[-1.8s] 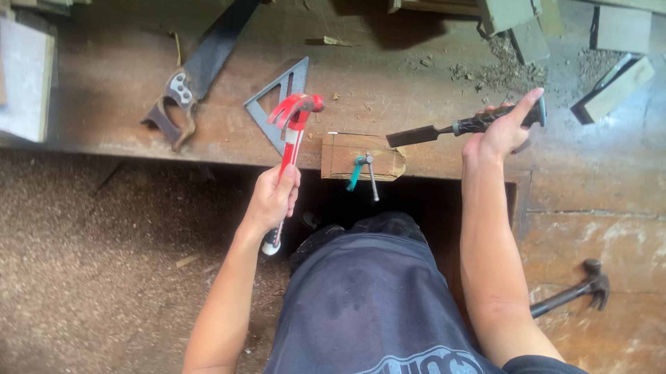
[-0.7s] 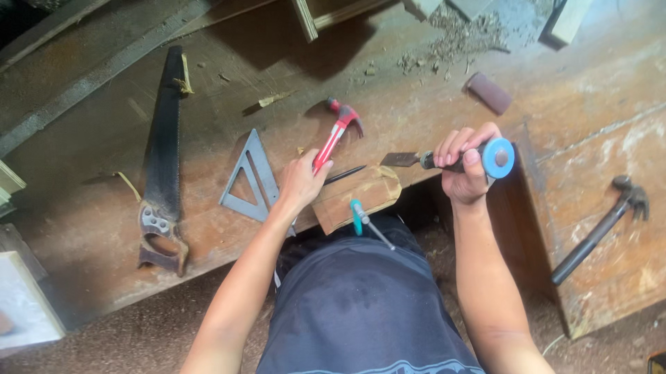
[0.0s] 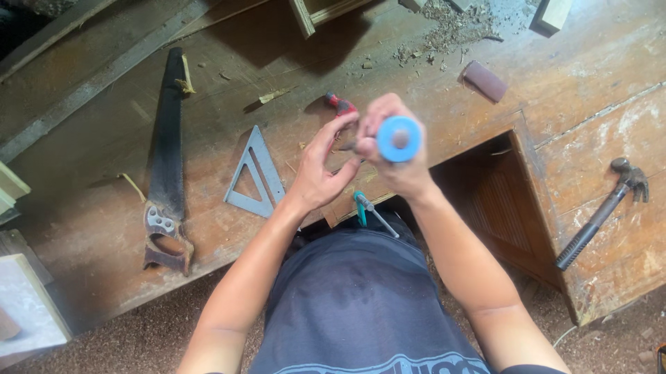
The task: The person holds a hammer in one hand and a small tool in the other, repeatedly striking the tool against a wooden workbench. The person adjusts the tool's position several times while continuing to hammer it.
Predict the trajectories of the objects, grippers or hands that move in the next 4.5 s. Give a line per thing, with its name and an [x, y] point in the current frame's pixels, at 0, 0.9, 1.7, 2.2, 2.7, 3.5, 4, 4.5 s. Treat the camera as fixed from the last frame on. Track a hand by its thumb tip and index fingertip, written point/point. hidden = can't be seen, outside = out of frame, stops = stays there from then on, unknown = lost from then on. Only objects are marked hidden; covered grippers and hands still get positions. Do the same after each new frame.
red and white claw hammer: [341, 114] [323, 147] [440, 143] [463, 168] [462, 165] [468, 174] [484, 175] [477, 177]
chisel with black handle and blue cap: [375, 144] [225, 200] [391, 126] [449, 111] [444, 116] [433, 105] [456, 124] [458, 132]
left hand: [355, 164]/[351, 120] [226, 183]/[227, 188] [403, 111]/[408, 113] [489, 93]/[472, 101] [486, 94]/[470, 104] [477, 67]/[451, 91] [508, 102]/[481, 115] [514, 112]/[485, 125]
right hand: [356, 144]/[372, 133] [306, 163]/[326, 162] [439, 159]/[439, 161] [458, 181]/[455, 182] [456, 178]/[453, 179] [463, 188]/[460, 189] [475, 189]/[471, 189] [471, 190]/[467, 191]

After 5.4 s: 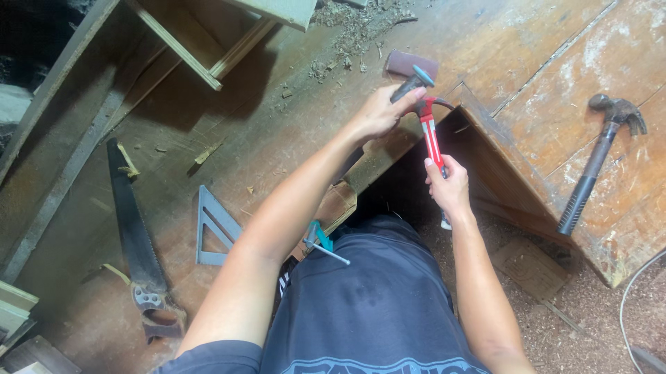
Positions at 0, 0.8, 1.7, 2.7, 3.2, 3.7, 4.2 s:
red and white claw hammer: [432, 144] [490, 85] [482, 97] [505, 80] [468, 95] [494, 78] [472, 89]
left hand: [422, 92]/[411, 109] [419, 92]/[405, 111] [420, 93]/[404, 113] [417, 91]/[402, 111] stops
right hand: [426, 161]/[426, 161] [494, 101]/[503, 100] [482, 110]/[490, 105] [490, 101]/[498, 103] [473, 116]/[479, 109] [483, 101]/[492, 97] [470, 103]/[480, 100]

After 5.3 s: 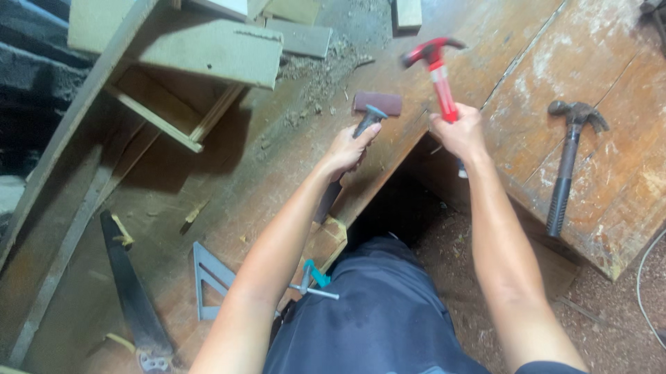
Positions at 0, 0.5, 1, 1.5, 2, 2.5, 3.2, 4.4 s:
red and white claw hammer: [443, 92] [445, 86] [427, 105] [453, 85] [429, 103] [469, 82] [428, 103] [462, 91]
right hand: [432, 117]/[439, 114] [436, 113]/[443, 110] [435, 123]/[442, 121] [440, 112]/[452, 116] [437, 125]/[436, 115] [457, 106]/[469, 110] [439, 119]/[446, 112] [444, 115]/[454, 122]

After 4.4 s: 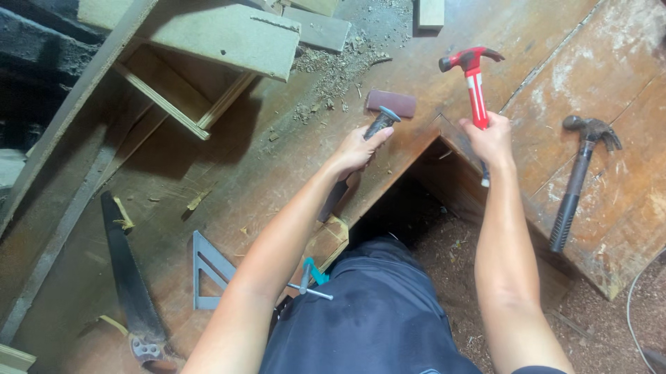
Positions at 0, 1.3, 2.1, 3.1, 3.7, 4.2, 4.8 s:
red and white claw hammer: [477, 100] [487, 84] [444, 103] [432, 131] [477, 113] [469, 104] [488, 103]
left hand: [387, 130]/[381, 144] [386, 129]/[377, 142] [388, 135]/[380, 146] [390, 133]/[379, 148] [388, 148]/[382, 142] [386, 155]/[383, 147] [383, 155]/[382, 143]
right hand: [456, 123]/[466, 130] [467, 104]/[479, 112] [443, 131]/[454, 127] [437, 170]/[445, 177] [480, 150]/[495, 157] [480, 144]/[493, 151] [479, 149]/[495, 162]

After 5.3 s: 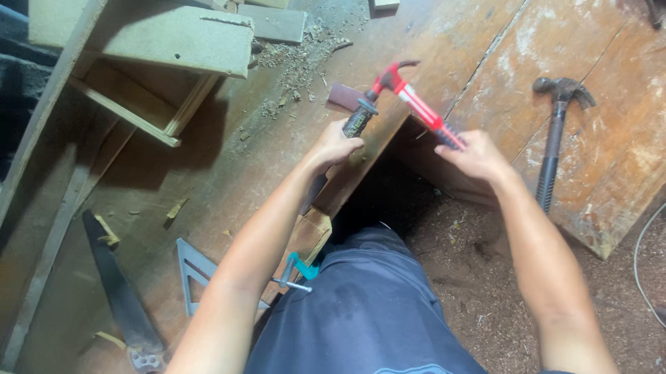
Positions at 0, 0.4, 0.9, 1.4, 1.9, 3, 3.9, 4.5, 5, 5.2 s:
red and white claw hammer: [425, 112] [438, 107] [454, 84] [445, 94] [431, 107] [480, 53] [465, 73] [423, 102] [402, 118] [398, 121]
right hand: [449, 142]/[458, 142] [455, 142]/[469, 145] [459, 133]/[472, 143] [458, 138]/[473, 144] [459, 136]/[469, 141] [485, 108]/[497, 120] [465, 123]/[482, 136] [438, 144]/[453, 150] [409, 145]/[409, 152] [405, 153]/[405, 153]

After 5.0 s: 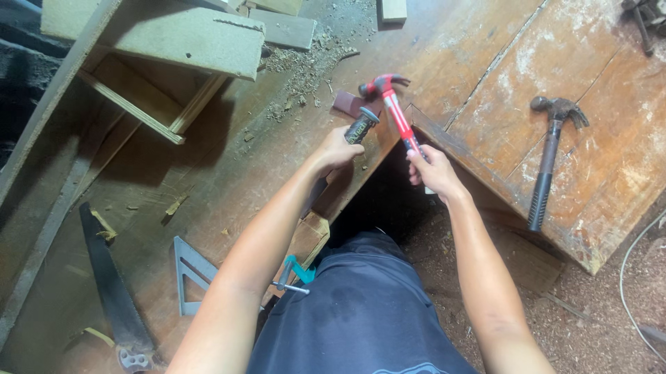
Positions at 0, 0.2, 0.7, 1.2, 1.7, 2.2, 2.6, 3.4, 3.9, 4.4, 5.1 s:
red and white claw hammer: [402, 125] [397, 127] [407, 120] [436, 121] [455, 118] [441, 123] [467, 104] [437, 100] [489, 75] [412, 119] [417, 120]
left hand: [360, 149]/[358, 139] [361, 149]/[357, 141] [365, 150]/[359, 140] [365, 152]/[361, 144] [371, 159]/[366, 153] [361, 145]/[356, 135] [363, 148]/[362, 137] [359, 148]/[359, 137] stops
right hand: [407, 151]/[407, 158] [403, 158]/[402, 159] [405, 150]/[416, 160] [442, 152]/[453, 154] [440, 148]/[447, 157] [439, 157]/[452, 169] [461, 140]/[470, 152] [432, 142]/[442, 149] [471, 113]/[482, 126] [424, 149]/[436, 155] [426, 147]/[437, 151]

